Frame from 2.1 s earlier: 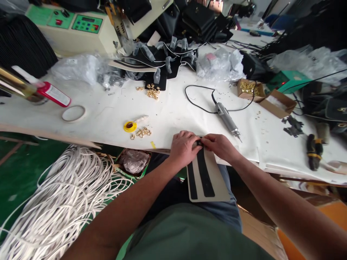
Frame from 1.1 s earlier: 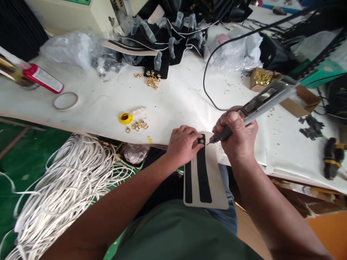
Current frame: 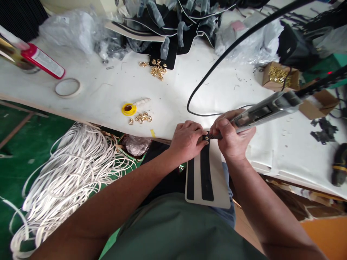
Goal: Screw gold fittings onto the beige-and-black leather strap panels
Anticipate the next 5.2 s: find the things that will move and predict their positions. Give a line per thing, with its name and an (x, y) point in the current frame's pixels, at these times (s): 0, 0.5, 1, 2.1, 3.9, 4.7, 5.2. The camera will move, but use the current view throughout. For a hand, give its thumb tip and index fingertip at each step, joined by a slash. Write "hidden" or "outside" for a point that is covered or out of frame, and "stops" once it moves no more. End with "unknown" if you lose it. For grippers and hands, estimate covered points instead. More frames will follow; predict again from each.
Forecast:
beige-and-black leather panel: (207, 173) (206, 173) (205, 174) (205, 174) (202, 152) (203, 170) (170, 184)
grey electric screwdriver: (258, 116) (259, 117) (259, 121) (262, 118) (228, 92) (247, 118) (247, 118)
left hand: (206, 142)/(206, 135) (206, 142)/(207, 136) (206, 142)/(208, 133) (206, 142)/(207, 135) (208, 149)/(205, 136) (208, 160)/(199, 136) (146, 178)/(145, 159)
right hand: (219, 117)/(222, 127) (222, 119)/(226, 127) (221, 124)/(227, 126) (229, 122)/(228, 125) (233, 101)/(235, 109) unknown

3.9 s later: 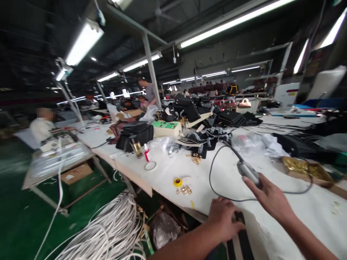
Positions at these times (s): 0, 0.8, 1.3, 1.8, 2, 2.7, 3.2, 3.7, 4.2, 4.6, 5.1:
beige-and-black leather panel: (245, 237) outside outside (201, 243) (199, 250) (194, 239) (196, 242) (193, 234) (204, 243) outside outside
grey electric screwdriver: (252, 176) (287, 202) stops
gold ring fitting: hidden hidden hidden hidden hidden hidden hidden hidden (202, 215) (223, 246) (238, 259)
left hand: (250, 232)/(243, 216) (251, 245)/(236, 213) (196, 233)/(191, 222) (201, 248)/(196, 222) (199, 241)/(194, 242) (191, 234)/(186, 234) (193, 235)/(189, 236) (193, 236)/(192, 233) (195, 246)/(202, 244) outside outside

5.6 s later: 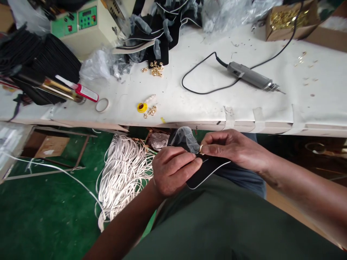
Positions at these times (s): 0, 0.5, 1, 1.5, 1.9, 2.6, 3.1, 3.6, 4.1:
beige-and-black leather panel: (203, 168) (203, 167) (205, 166) (204, 163) (206, 160) (197, 138) (198, 140) (200, 140) (198, 138)
left hand: (195, 165)/(203, 163) (196, 164)/(203, 162) (199, 164)/(206, 159) (203, 165)/(204, 157) (205, 160)/(208, 156) (209, 111)/(205, 111) (205, 113)/(204, 97) (209, 116)/(210, 112) (208, 113)/(210, 110)
right hand: (202, 154)/(206, 155) (204, 156)/(203, 153) (206, 157)/(205, 151) (214, 168)/(206, 153) (211, 161)/(207, 155) (213, 111)/(216, 114) (212, 112)/(216, 115) (213, 111)/(212, 111) (221, 102)/(224, 104)

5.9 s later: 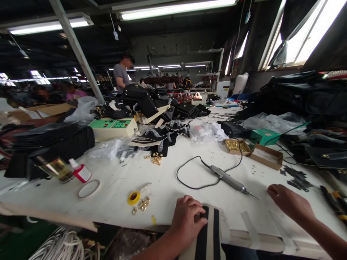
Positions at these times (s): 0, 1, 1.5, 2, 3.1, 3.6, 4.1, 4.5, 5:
beige-and-black leather panel: (206, 235) outside outside outside outside outside outside outside outside
grey electric screwdriver: (230, 181) (230, 181) (230, 181) (230, 181) (232, 172) (222, 185) (220, 186) (220, 189) (223, 189)
right hand: (269, 189)/(271, 194) (208, 214)/(209, 218) (208, 215)/(211, 218) (209, 214)/(210, 217) (232, 176)/(228, 176) (206, 191)/(213, 199) (202, 194)/(211, 204) (200, 197)/(208, 202) (203, 198)/(211, 201)

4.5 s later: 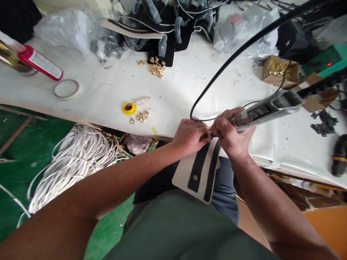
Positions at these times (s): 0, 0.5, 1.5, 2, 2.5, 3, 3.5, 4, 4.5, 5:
beige-and-black leather panel: (197, 170) (198, 171) (198, 169) (205, 140) (200, 170) (195, 173) (205, 169) (208, 179) (211, 181) (217, 173)
grey electric screwdriver: (259, 114) (262, 115) (244, 107) (253, 115) (260, 121) stops
gold ring fitting: hidden hidden hidden hidden hidden (201, 156) (210, 158) (211, 165) (215, 164) (220, 146)
left hand: (209, 140)/(208, 135) (209, 140)/(212, 136) (209, 142)/(210, 136) (211, 150)/(201, 142) (215, 158)/(205, 142) (187, 153)/(191, 150) (200, 158)/(202, 162) (208, 161)/(196, 172) (210, 158)/(202, 168) (215, 148)/(214, 149)
right hand: (217, 119)/(224, 126) (223, 121)/(228, 127) (229, 115)/(228, 127) unknown

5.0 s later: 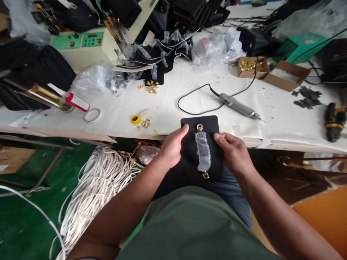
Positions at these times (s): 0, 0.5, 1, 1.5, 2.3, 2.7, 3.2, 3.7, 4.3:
beige-and-black leather panel: (202, 148) (200, 149) (197, 146) (198, 144) (192, 124) (191, 133) (192, 133) stops
gold ring fitting: (200, 127) (197, 123) (193, 122) (194, 119) (192, 96) (184, 103) (190, 104) (192, 102) (195, 106)
left hand: (191, 126)/(196, 131) (195, 139)/(197, 137) (200, 144)/(195, 142) (200, 143)/(196, 142) (202, 143)/(196, 140) (206, 145)/(197, 139) (208, 145)/(198, 136) (216, 144)/(200, 125) (213, 144)/(200, 126)
right hand: (215, 135)/(217, 144) (222, 142)/(228, 133) (204, 166)/(202, 162) (206, 167)/(206, 164) (204, 167)/(210, 159) (211, 161)/(208, 157) (215, 160)/(210, 155) (218, 158)/(211, 155) (214, 163)/(212, 155)

